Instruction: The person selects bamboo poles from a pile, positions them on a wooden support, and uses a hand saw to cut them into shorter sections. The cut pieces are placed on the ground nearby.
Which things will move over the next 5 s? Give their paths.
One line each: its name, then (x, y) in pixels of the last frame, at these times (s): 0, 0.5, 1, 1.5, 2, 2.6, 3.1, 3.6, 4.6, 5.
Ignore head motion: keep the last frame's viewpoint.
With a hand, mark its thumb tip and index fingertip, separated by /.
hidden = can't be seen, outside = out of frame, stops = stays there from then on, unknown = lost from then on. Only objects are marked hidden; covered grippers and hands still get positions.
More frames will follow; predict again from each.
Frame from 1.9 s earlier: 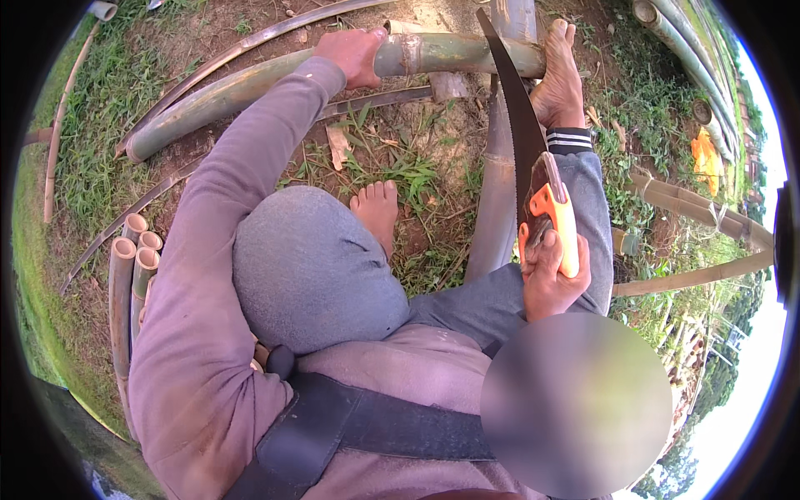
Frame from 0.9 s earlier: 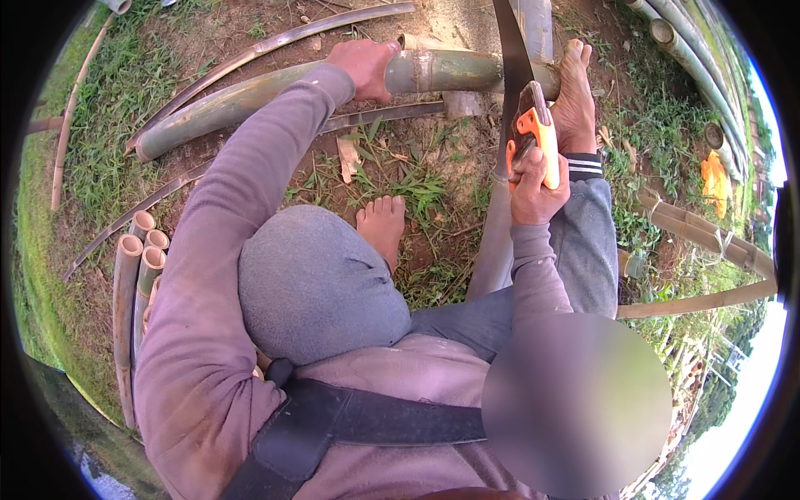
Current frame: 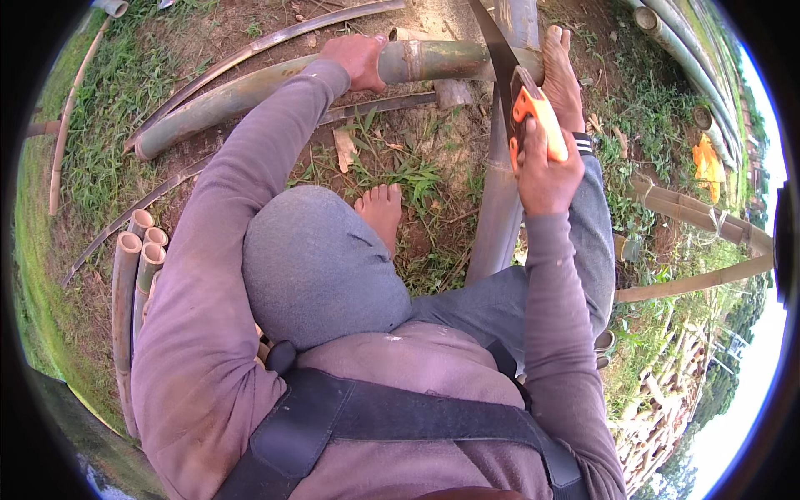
hand saw with orange handle: (510, 75) (504, 58) (506, 46) (525, 94) (545, 178) (567, 125) (587, 126) (587, 126) (571, 126) (558, 120)
long green bamboo pole: (298, 75) (295, 78) (300, 72) (296, 71) (325, 92) (328, 94) (334, 99) (369, 105) (331, 98) (342, 65)
left hand: (375, 79)/(378, 38) (379, 88)/(374, 52) (377, 85)/(377, 48) (376, 84)/(371, 49) (378, 104)/(375, 62) (368, 115)/(365, 64) (371, 121)/(370, 73) (357, 127)/(352, 74) (358, 127)/(355, 69) (372, 88)/(371, 36)
right hand: (527, 122)/(531, 127) (516, 103)/(520, 105) (524, 72)/(527, 81) (528, 148)/(535, 150) (510, 228)/(530, 223) (527, 147)/(547, 141) (533, 88)/(532, 89) (536, 107)/(533, 113) (557, 132)/(555, 134) (530, 150)/(534, 157)

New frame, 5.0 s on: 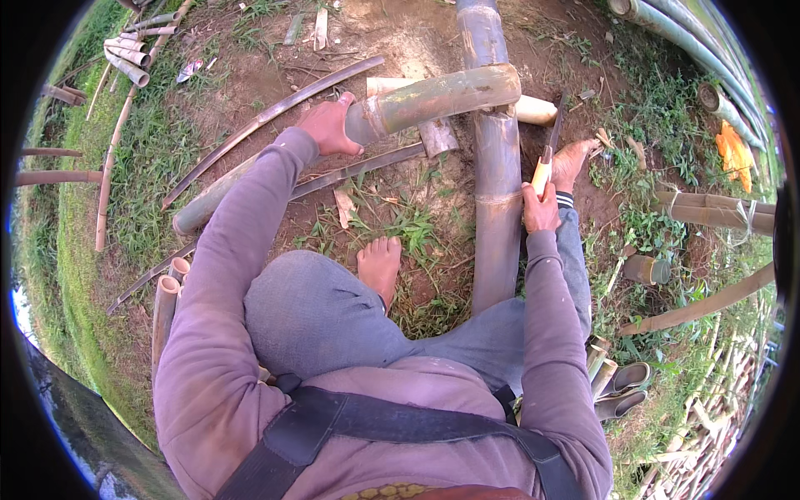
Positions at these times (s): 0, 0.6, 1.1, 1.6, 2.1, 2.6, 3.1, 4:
hand saw with orange handle: (551, 144) (611, 187) (575, 165) (564, 167) (558, 161) (549, 169) (607, 150) (598, 173)
long green bamboo pole: (328, 131) (392, 86) (394, 101) (388, 105) (373, 101) (368, 97) (379, 94) (409, 86)
short bamboo offcut: hidden hidden hidden hidden hidden (565, 119) (565, 119) outside
left hand: (356, 149)/(351, 99) (438, 110)/(454, 63) (453, 129)/(467, 83) (474, 123)/(475, 78) (462, 115)/(463, 67) (463, 112)/(464, 65) (459, 116)/(460, 68) (387, 91)/(378, 51)
right hand: (528, 182)/(537, 188) (594, 257)/(604, 254) (564, 244)/(575, 236) (567, 242)/(579, 237) (558, 218)/(569, 219) (554, 223)/(557, 223) (556, 176)/(584, 156) outside

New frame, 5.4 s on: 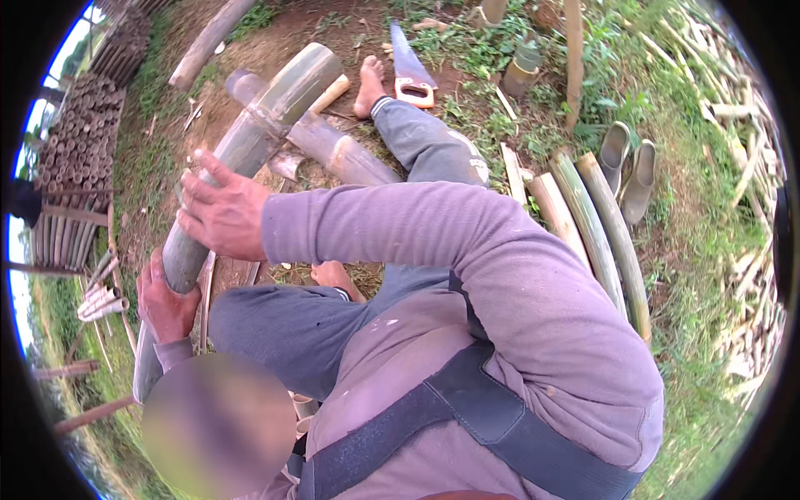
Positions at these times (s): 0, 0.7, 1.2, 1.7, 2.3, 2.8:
long green bamboo pole: (206, 206) (615, 247) (624, 266) (535, 498) hidden hidden
right hand: (224, 230)/(203, 194) (617, 310)/(650, 286) (624, 304)/(640, 294) unknown

